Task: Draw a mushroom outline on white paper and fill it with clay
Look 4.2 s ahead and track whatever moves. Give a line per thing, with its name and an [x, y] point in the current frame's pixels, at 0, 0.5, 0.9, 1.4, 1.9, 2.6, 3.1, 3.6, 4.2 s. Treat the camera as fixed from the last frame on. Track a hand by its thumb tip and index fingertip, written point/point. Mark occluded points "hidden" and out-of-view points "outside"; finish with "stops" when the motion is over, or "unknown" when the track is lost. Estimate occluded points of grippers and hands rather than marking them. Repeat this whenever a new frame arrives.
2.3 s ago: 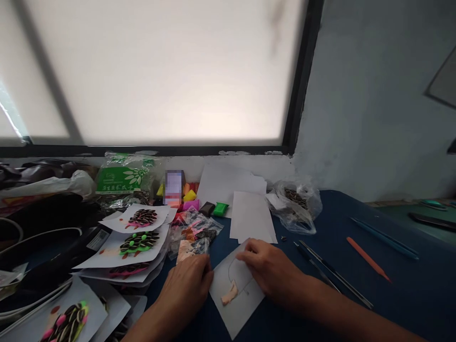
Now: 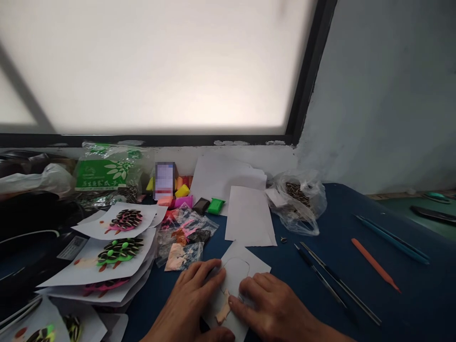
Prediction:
right hand: [237, 307]/[230, 300] [233, 325]/[225, 294] [231, 311]/[228, 296] [234, 312]/[227, 298] [241, 321]/[223, 315] [235, 326]/[220, 320] [227, 326]/[220, 324] [235, 320]/[223, 321] [235, 325]/[217, 321]

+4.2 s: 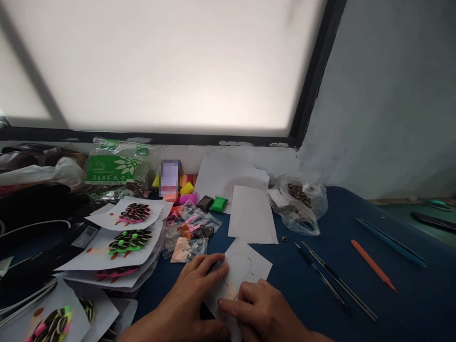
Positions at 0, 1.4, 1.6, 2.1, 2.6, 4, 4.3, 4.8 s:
white paper with drawn outline: [237, 284] [237, 284] [237, 284] [237, 284] [237, 284] [236, 284] [238, 281] [240, 266]
peach clay piece: [229, 295] [228, 301] [228, 300] [226, 306] hidden [231, 302] [233, 300] [242, 278]
left hand: [227, 335]/[232, 266] [209, 333]/[227, 269] [210, 299]/[229, 273] [210, 293]/[228, 276] [212, 292]/[229, 276] [219, 261]/[223, 261] [227, 255]/[230, 257] [221, 237]/[224, 244]
right hand: [238, 315]/[220, 311] [238, 316]/[223, 319] [237, 317]/[225, 317] [230, 319]/[229, 313] [227, 310]/[226, 311] [261, 273]/[252, 267] [259, 263]/[252, 264] [256, 249]/[263, 266]

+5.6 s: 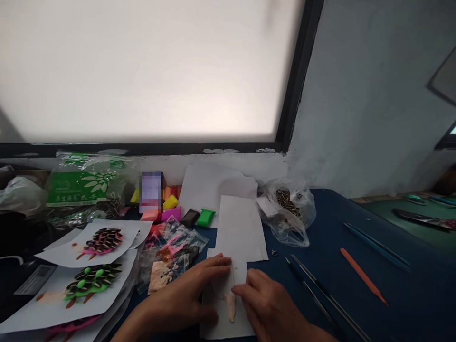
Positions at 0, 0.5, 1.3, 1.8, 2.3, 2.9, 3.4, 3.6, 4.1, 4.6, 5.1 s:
right hand: [245, 301]/[231, 296] [240, 308]/[235, 310] [240, 309]/[236, 310] [243, 303]/[229, 300] [240, 308]/[233, 311] [236, 312]/[233, 310] [247, 297]/[238, 305] [247, 299]/[236, 303] [243, 300]/[233, 300] [242, 302]/[236, 303] [246, 297]/[240, 304]

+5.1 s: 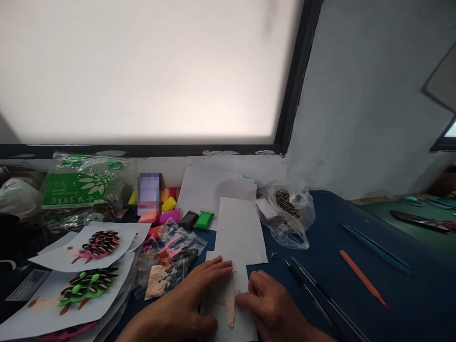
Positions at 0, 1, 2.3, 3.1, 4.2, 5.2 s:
peach clay piece: [230, 310] [231, 312] [232, 316] [232, 316] [232, 312] [227, 299]
left hand: [199, 329]/[232, 269] [199, 329]/[232, 269] [199, 329]/[232, 268] [199, 329]/[230, 269] [207, 329]/[232, 269] [205, 307]/[229, 263]
right hand: [246, 301]/[240, 308] [242, 309]/[235, 313] [240, 311]/[231, 310] [239, 310]/[231, 308] [245, 311]/[233, 309] [247, 308]/[231, 310]

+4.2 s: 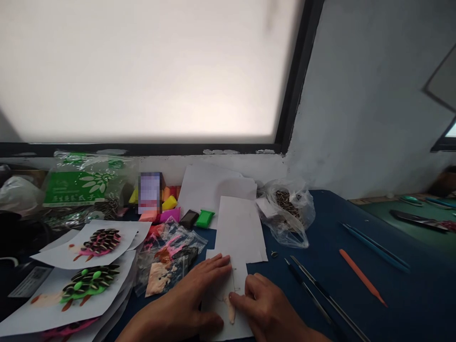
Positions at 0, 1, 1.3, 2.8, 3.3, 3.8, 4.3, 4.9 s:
peach clay piece: [231, 310] [226, 296] [227, 295] [225, 291] [228, 300] stops
left hand: [206, 326]/[231, 267] [205, 304]/[229, 261] stops
right hand: [245, 308]/[233, 306] [246, 306]/[230, 308] [243, 306]/[231, 312] [236, 301]/[225, 294] [241, 301]/[224, 292] [239, 303]/[221, 290] [240, 302]/[222, 290] [246, 304]/[226, 294]

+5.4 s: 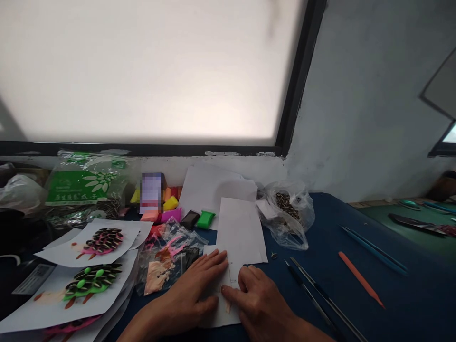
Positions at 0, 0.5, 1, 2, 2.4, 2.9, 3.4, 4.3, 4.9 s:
right hand: [243, 307]/[229, 300] [242, 312]/[225, 300] [246, 308]/[227, 297] [242, 305]/[230, 312] [248, 305]/[233, 311] [243, 309]/[228, 312] [241, 309]/[228, 308] [228, 319]/[225, 293] [231, 299]/[228, 301]

